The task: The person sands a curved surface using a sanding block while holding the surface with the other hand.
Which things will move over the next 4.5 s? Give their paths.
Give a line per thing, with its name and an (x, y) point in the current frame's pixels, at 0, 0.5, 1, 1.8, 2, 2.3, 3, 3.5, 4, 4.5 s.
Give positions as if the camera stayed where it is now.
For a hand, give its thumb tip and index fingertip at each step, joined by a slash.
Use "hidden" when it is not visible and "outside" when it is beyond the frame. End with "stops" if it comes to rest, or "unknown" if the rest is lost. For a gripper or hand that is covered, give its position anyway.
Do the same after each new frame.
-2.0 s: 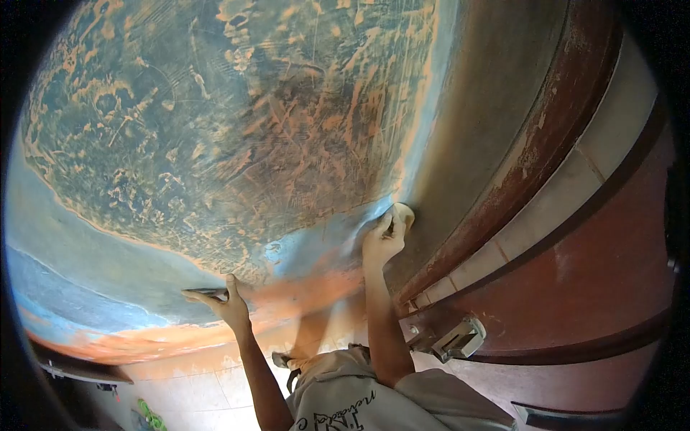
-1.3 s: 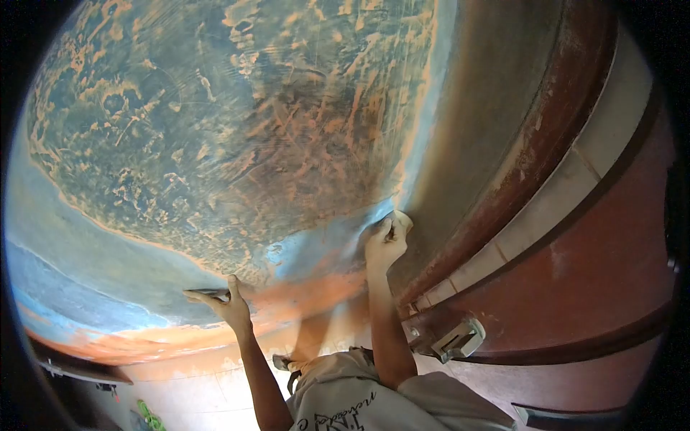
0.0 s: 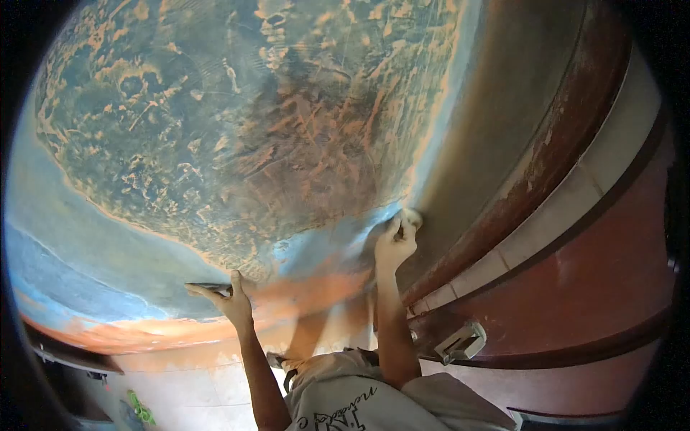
tan sanding pad: (410, 218) (416, 203) (410, 220) (410, 208) (408, 220) (410, 215) (408, 216) (414, 207) (403, 217) (392, 216)
right hand: (401, 217)/(403, 212) (401, 204)/(405, 196) (397, 218)/(400, 212) (397, 208)/(397, 205) (397, 221)/(399, 215) (400, 213)/(403, 209) (399, 216)/(399, 211) (400, 211)/(400, 207) (394, 214)/(394, 212) (383, 217)/(388, 208)

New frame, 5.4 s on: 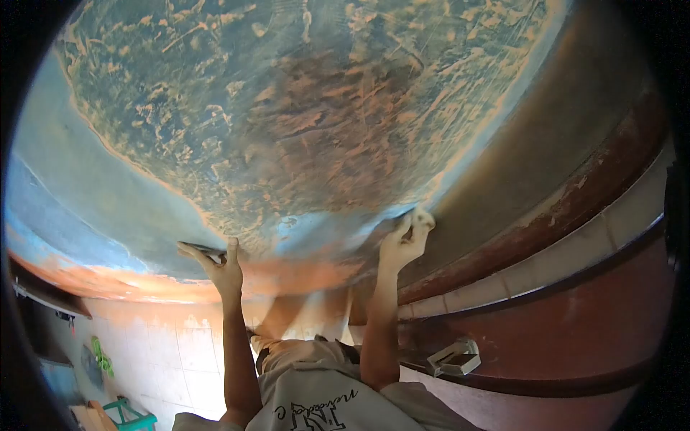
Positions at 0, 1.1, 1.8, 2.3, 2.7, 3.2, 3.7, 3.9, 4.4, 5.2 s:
tan sanding pad: (422, 219) (421, 217) (383, 236) (351, 244) (329, 246) (317, 255) (329, 252) (332, 246) stops
left hand: (230, 239)/(179, 243) (233, 240)/(180, 243) (232, 239)/(181, 243) (232, 241)/(178, 244) (235, 245)/(179, 243) (235, 245)/(181, 244) (222, 250)/(181, 244) (221, 248)/(215, 244) (319, 250)/(325, 251) (217, 248)/(210, 245)
right hand: (410, 216)/(415, 210) (408, 215)/(412, 211) (374, 232)/(373, 230) (341, 241)/(338, 242) (329, 247)/(326, 248) (317, 252)/(318, 250) (338, 246)/(336, 246) (339, 242)/(336, 240) (339, 251)/(335, 244) (347, 233)/(339, 234)

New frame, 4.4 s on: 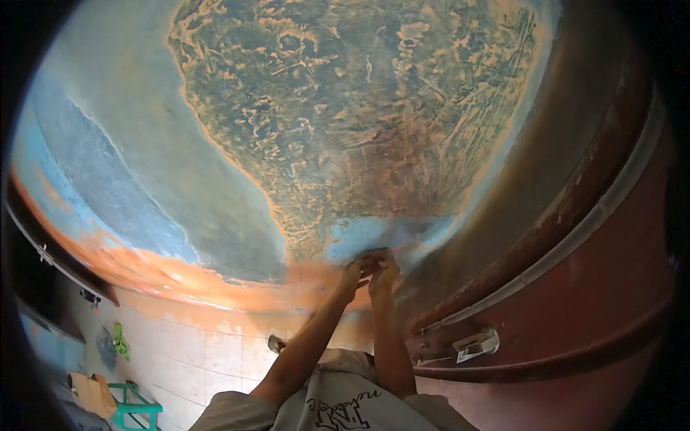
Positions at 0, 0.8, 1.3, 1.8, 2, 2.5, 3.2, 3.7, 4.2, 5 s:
tan sanding pad: (373, 255) (374, 257) (389, 253) (383, 256) (393, 256) (373, 256) (375, 253) (392, 261) (379, 258) (408, 258)
left hand: (363, 258)/(368, 261) (276, 240)/(271, 237) (223, 203)/(194, 204) stops
right hand: (381, 260)/(378, 254) (389, 246)/(382, 247) (382, 248)/(380, 248) (394, 239)/(384, 233) (402, 241)/(388, 237) (392, 253)/(384, 246) (388, 248)/(383, 242) (402, 255)/(397, 247) (383, 250)/(382, 249) (410, 255)/(407, 249)

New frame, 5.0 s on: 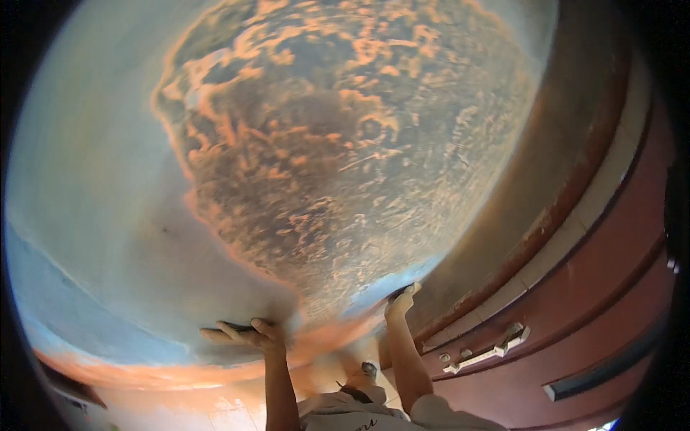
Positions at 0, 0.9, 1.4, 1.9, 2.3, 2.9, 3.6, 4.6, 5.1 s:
tan sanding pad: (403, 291) (399, 291) (408, 278) (372, 287) (388, 281) (370, 276) (325, 273) (328, 203) (280, 212)
left hand: (251, 321)/(213, 321) (320, 281)/(272, 284) (335, 279)/(278, 288) (350, 288)/(285, 287) (348, 301)/(296, 289) (281, 314)/(253, 291) (107, 152)/(81, 61) unknown
right hand: (405, 288)/(399, 283) (418, 282)/(430, 278) (404, 281)/(410, 276) (359, 306)/(362, 292) (372, 300)/(383, 281) (368, 294)/(381, 275) (320, 284)/(342, 262) (289, 245)/(318, 198) (260, 252)/(267, 210)

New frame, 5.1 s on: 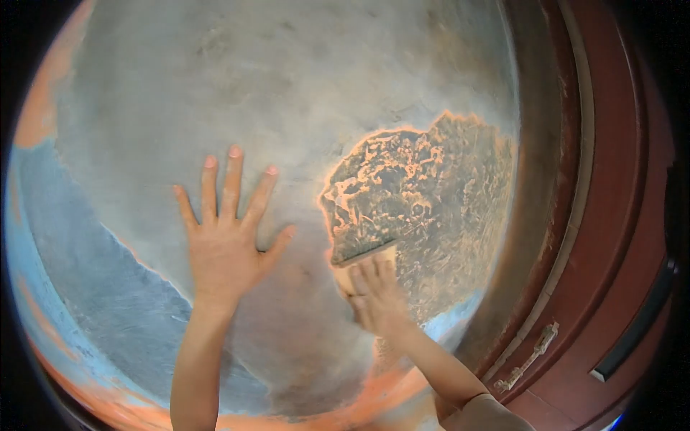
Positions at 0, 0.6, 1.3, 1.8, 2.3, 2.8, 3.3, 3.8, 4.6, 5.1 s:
tan sanding pad: (365, 266) (410, 136) (475, 128) (482, 126) (511, 133) (482, 142) (491, 184) (474, 181) (392, 294) (408, 346)
left hand: (280, 227)/(267, 170) (284, 226)/(268, 167) (316, 161)/(295, 99) (368, 172)/(353, 116) (372, 197)/(359, 138) (366, 210)/(354, 156) (361, 232)/(351, 182) (327, 245)/(333, 200) (293, 276)/(286, 229) (295, 272)/(294, 231)
right hand: (355, 293)/(355, 267) (401, 163)/(416, 136) (461, 141)/(469, 125) (467, 140)/(467, 119) (488, 133)/(489, 121) (481, 156)/(487, 134) (472, 194)/(473, 172) (446, 188)/(452, 163) (382, 304)/(401, 277) (410, 344)/(411, 338)

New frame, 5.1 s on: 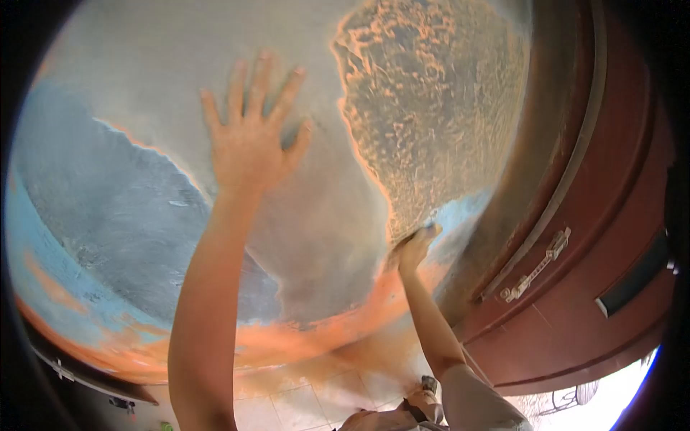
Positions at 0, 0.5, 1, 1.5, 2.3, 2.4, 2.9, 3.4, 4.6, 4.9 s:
tan sanding pad: (420, 235) (392, 253) (399, 262) (400, 263) (399, 268) (397, 268) (399, 269) (400, 267) (397, 271) (401, 265)
left hand: (304, 123)/(304, 73) (312, 115)/(313, 67) (322, 121)/(327, 77) (321, 130)/(325, 85) (294, 108)/(313, 79) (291, 121)/(296, 86) (261, 119)/(291, 100) (248, 113)/(268, 99) (398, 266)/(401, 264) (405, 265)/(408, 261)
right hand: (423, 231)/(423, 226) (406, 241)/(400, 242) (406, 253)/(401, 248) (411, 256)/(397, 255) (416, 254)/(400, 254) (414, 258)/(398, 255) (413, 256)/(401, 252) (409, 259)/(400, 253) (445, 288)/(435, 297) (452, 284)/(447, 289)

